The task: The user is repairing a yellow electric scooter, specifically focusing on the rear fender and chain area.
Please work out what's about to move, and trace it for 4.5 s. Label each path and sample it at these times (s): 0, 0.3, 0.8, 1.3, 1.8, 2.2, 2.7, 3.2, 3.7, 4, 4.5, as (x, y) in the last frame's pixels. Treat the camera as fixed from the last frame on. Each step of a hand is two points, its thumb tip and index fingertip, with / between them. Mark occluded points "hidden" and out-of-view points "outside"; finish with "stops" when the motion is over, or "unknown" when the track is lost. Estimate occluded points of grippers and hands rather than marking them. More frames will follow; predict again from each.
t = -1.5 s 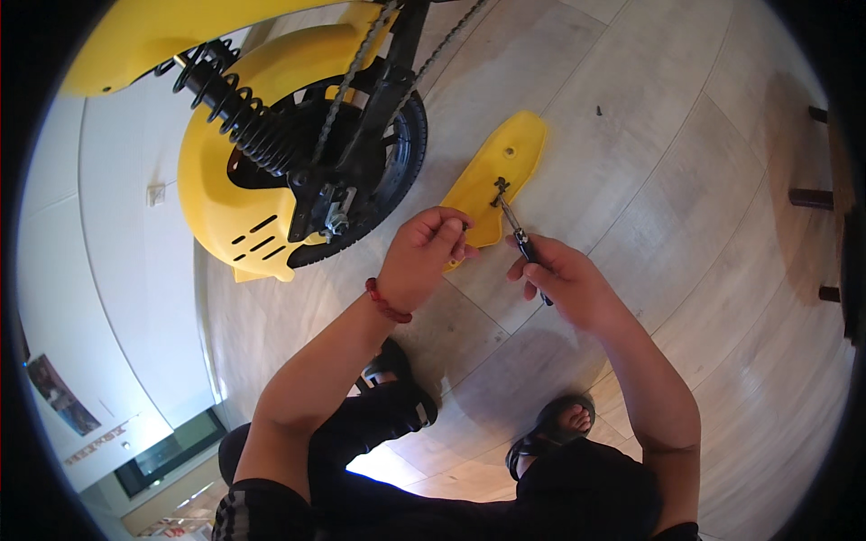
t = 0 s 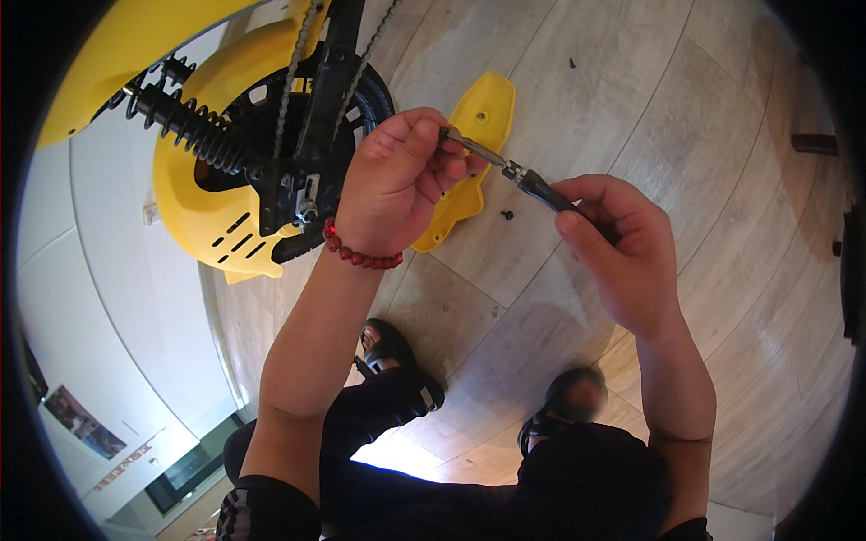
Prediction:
black screwdriver handle: (562, 203) (562, 209) (547, 223) (531, 217) (528, 241) (540, 254) (520, 239) (599, 189) (625, 192) (622, 196) (623, 199)
metal screwdriver bit: (475, 147) (478, 154) (470, 170) (476, 177) (483, 206) (511, 207) (508, 205) (540, 221) (527, 230) (544, 219) (576, 209)
small black screw: (444, 133) (447, 138) (444, 155) (445, 170) (462, 198) hidden hidden hidden hidden hidden hidden
left hand: (418, 126)/(444, 125) (425, 128)/(452, 133) (431, 143)/(445, 152) (441, 172)/(460, 159) (457, 200)/(475, 189) (498, 202)/(516, 195) (498, 185)/(511, 201) (533, 196)/(546, 211) (520, 220)/(533, 223) (536, 207)/(548, 213) (585, 221)/(567, 217)
right hand: (562, 221)/(556, 195) (561, 225)/(557, 198) (549, 235)/(549, 212) (540, 232)/(531, 218) (533, 256)/(524, 249) (530, 238)/(521, 254) (523, 233)/(511, 257) (597, 196)/(598, 187) (627, 202)/(633, 194) stops

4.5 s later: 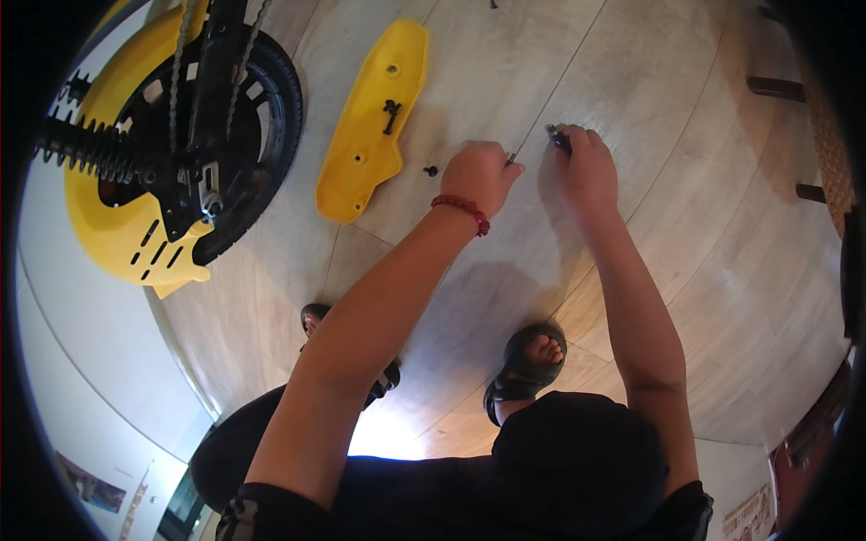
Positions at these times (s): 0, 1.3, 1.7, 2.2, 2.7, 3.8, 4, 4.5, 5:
black screwdriver handle: (562, 142) (584, 322) outside outside (415, 478) (391, 504) (446, 474) outside outside
small black screw: hidden (352, 423) outside outside hidden (457, 216) (471, 210) (471, 210) hidden
left hand: (520, 169)/(500, 167) (381, 312)/(415, 333) (375, 536)/(382, 528) outside (430, 320)/(429, 321) (455, 199)/(439, 206) (411, 295)/(399, 297) (283, 501)/(292, 501) (264, 510)/(262, 503)
right hand: (564, 150)/(568, 135) (577, 328)/(579, 314) (547, 540)/(548, 518) outside (396, 476)/(394, 475) (375, 503)/(378, 492) (430, 474)/(428, 471) outside outside

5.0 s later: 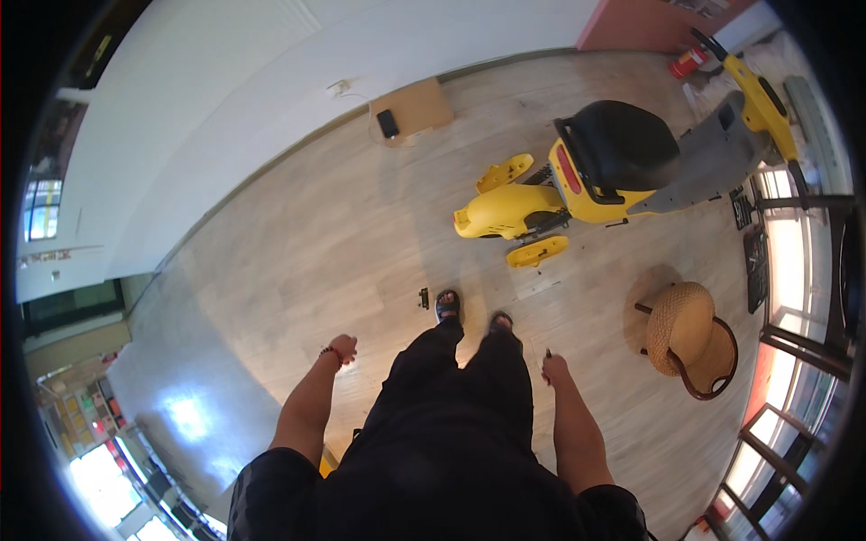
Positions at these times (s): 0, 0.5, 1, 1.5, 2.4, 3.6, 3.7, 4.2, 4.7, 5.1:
black screwdriver handle: (548, 356) (525, 280) (505, 246) (451, 258) (431, 207) (436, 206) (448, 201) (566, 67) (563, 40) (533, 31)
metal screwdriver bit: hidden hidden hidden hidden (523, 100) hidden hidden outside outside outside
left hand: (357, 355)/(353, 351) (347, 295)/(348, 301) (310, 225)/(309, 231) (347, 105)/(346, 109) (510, 90)/(508, 92) (490, 104)/(493, 105) (508, 85)/(511, 86) (565, 15)/(574, 8) outside outside
right hand: (545, 359)/(544, 367) (521, 286)/(523, 294) (499, 253)/(498, 258) (442, 260)/(440, 264) (430, 204)/(433, 210) (436, 203)/(439, 209) (446, 198)/(451, 202) (554, 63)/(560, 62) (550, 32)/(566, 37) (520, 23)/(533, 30)

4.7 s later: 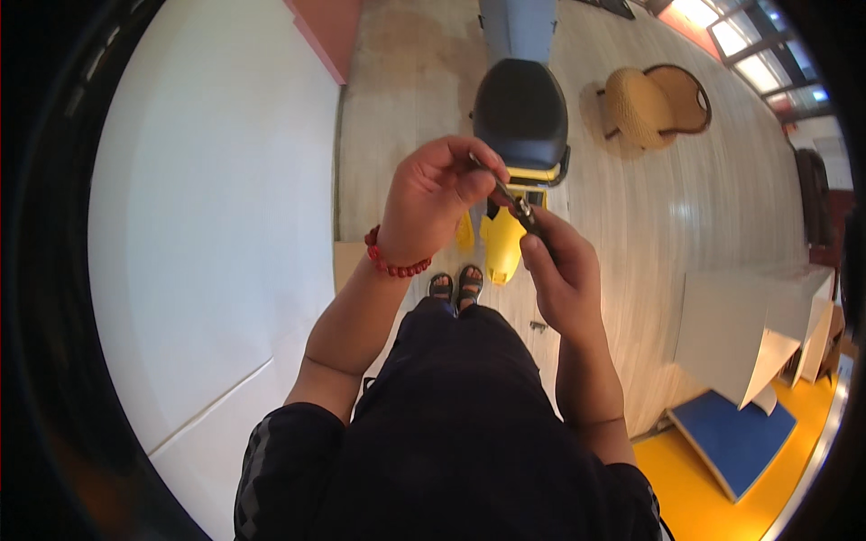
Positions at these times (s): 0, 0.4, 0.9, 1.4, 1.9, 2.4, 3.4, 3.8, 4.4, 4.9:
black screwdriver handle: (533, 229) (537, 271) (535, 310) (595, 344) (638, 382) (608, 410) (667, 333) (679, 284) (694, 210) (634, 215)
metal screwdriver bit: (492, 177) (514, 219) (530, 277) (619, 317) (672, 374) (625, 407) (673, 311) (684, 267) (686, 202) (626, 210)
left hand: (488, 185)/(492, 167) (509, 213)/(514, 200) (532, 264)/(531, 256) (615, 285)/(613, 304) (672, 353)/(665, 371) (621, 381)/(620, 392) (660, 303)/(663, 310) (676, 264)/(678, 269) (660, 262)/(659, 258) (600, 250)/(600, 251)
right hand: (524, 240)/(520, 214) (529, 284)/(522, 261) (537, 323)/(515, 307) (596, 357)/(575, 336) (633, 396)/(622, 383) (610, 417)/(597, 410) (669, 342)/(660, 334) (679, 288)/(673, 287) (692, 214)/(687, 213) (630, 217)/(630, 217)

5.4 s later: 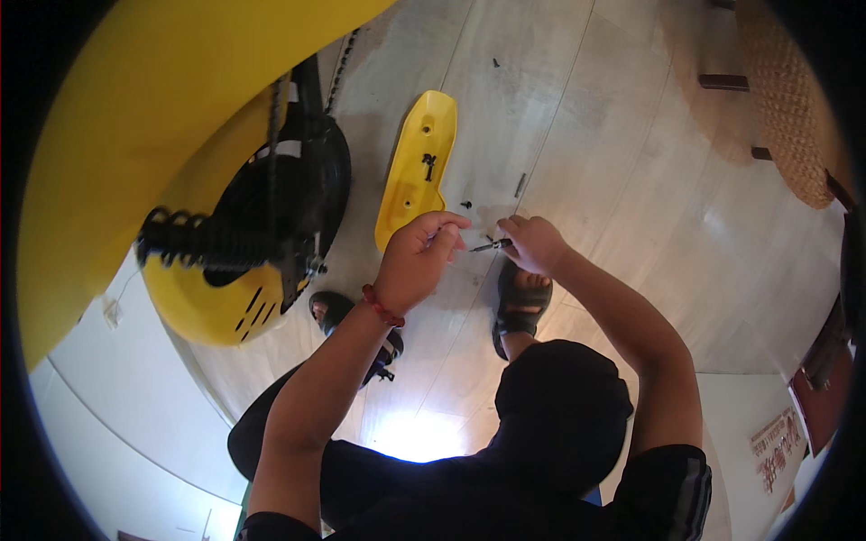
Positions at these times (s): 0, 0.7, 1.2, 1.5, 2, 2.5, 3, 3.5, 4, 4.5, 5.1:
black screwdriver handle: (507, 242) (517, 192) (485, 156) (484, 136) (505, 141) (506, 146) (501, 151) (501, 151) (482, 150) (465, 149) (459, 152)
metal screwdriver bit: (480, 248) (485, 186) (488, 118) (467, 84) (462, 97) (448, 111) (443, 116) (445, 118) (421, 117) (395, 118) (386, 120)
small black screw: (489, 238) (468, 203) (446, 165) (424, 141) (413, 112) (421, 105) (421, 103) (425, 105) (401, 105) (367, 106) (351, 105)
left hand: (453, 229)/(467, 228) (433, 188)/(441, 179) (433, 162)/(441, 153) (409, 134)/(422, 123) (400, 112)/(408, 92) (403, 103)/(416, 88) (402, 100)/(418, 90) (409, 104)/(422, 90) (386, 105)/(399, 89) (347, 114)/(372, 95) (336, 118)/(365, 94)
right hand: (506, 249)/(504, 230) (495, 200)/(494, 192) (450, 170)/(451, 159) (473, 155)/(467, 134) (506, 149)/(496, 126) (510, 156)/(504, 137) (504, 162)/(498, 146) (504, 161)/(497, 146) (486, 158)/(477, 143) (468, 161)/(459, 141) (465, 165)/(452, 144)

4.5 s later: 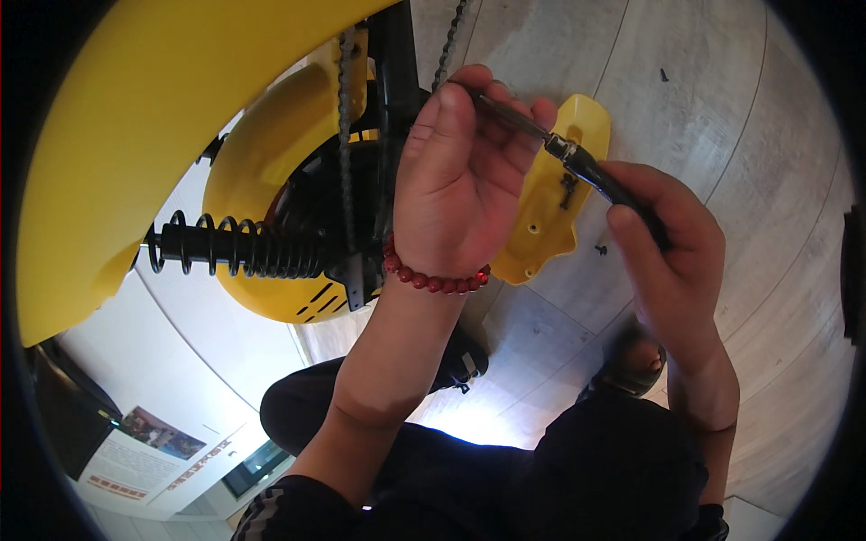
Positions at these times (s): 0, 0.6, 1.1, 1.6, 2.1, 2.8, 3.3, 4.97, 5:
black screwdriver handle: (616, 192) (607, 196) (600, 189) (557, 140) (530, 116) (500, 100) (491, 98) (451, 76) (455, 74)
metal screwdriver bit: (516, 118) (499, 118) (492, 114) (455, 85) (428, 72) (402, 64) (398, 63) (385, 62) (386, 62)
small black screw: (470, 92) (444, 89) (437, 86) (420, 71) (391, 62) (367, 54) stops
left hand: (435, 101)/(476, 77) (412, 106)/(460, 73) (402, 147)/(457, 117) (235, 349)/(247, 339) (245, 171)/(244, 113) (303, 133)/(310, 65) (308, 132)/(316, 64) stops
right hand: (616, 213)/(609, 176) (610, 220)/(598, 180) (605, 215)/(595, 173) (566, 164)/(552, 128) (531, 139)/(519, 108) (503, 120)/(491, 92) (486, 117)/(476, 89) (456, 142)/(437, 95) (454, 140)/(438, 92)

